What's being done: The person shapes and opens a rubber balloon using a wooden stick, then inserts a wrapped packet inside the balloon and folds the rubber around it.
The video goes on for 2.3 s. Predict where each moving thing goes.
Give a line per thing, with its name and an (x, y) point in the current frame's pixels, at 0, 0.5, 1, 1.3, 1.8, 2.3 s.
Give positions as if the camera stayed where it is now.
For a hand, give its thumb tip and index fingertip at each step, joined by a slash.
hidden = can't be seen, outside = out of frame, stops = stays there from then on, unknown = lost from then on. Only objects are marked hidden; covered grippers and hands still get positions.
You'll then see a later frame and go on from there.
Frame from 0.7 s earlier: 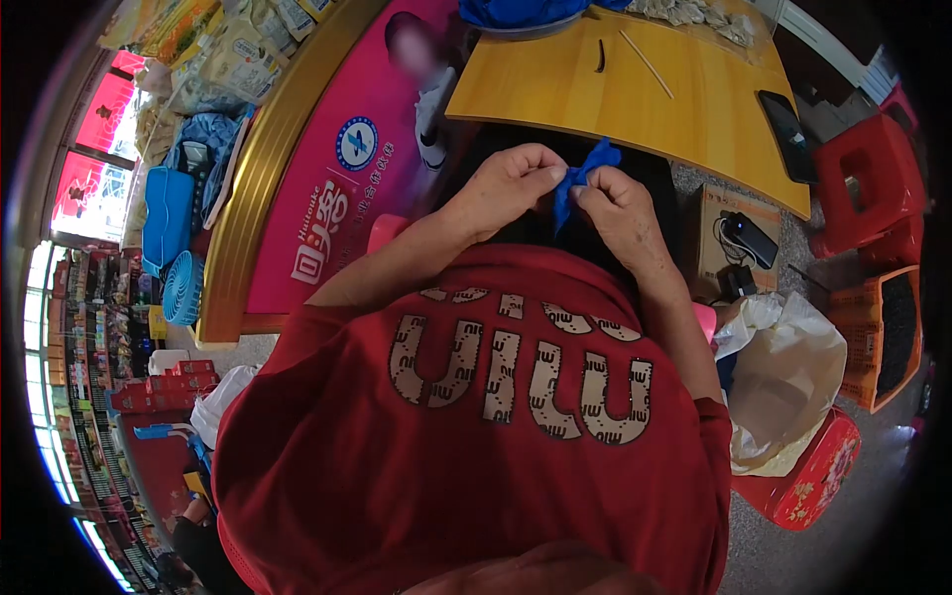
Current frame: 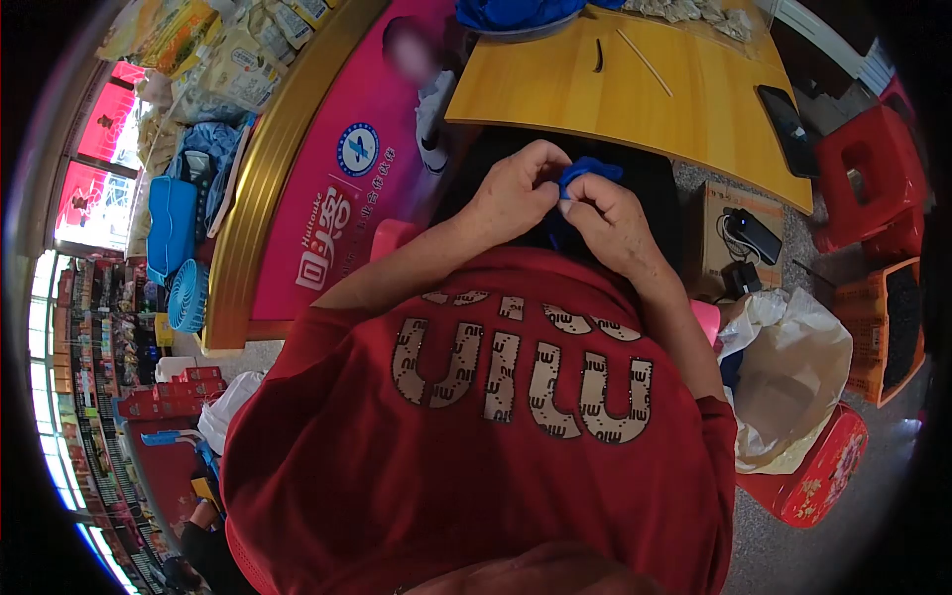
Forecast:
blue rubber balloon: (574, 181) (570, 188) (568, 173) (567, 169) (554, 200) (552, 211)
left hand: (558, 182)/(564, 167) (558, 193)/(570, 170) (562, 184)/(574, 158) (550, 181)/(569, 152) (554, 195)/(559, 184) (548, 195)/(555, 196)

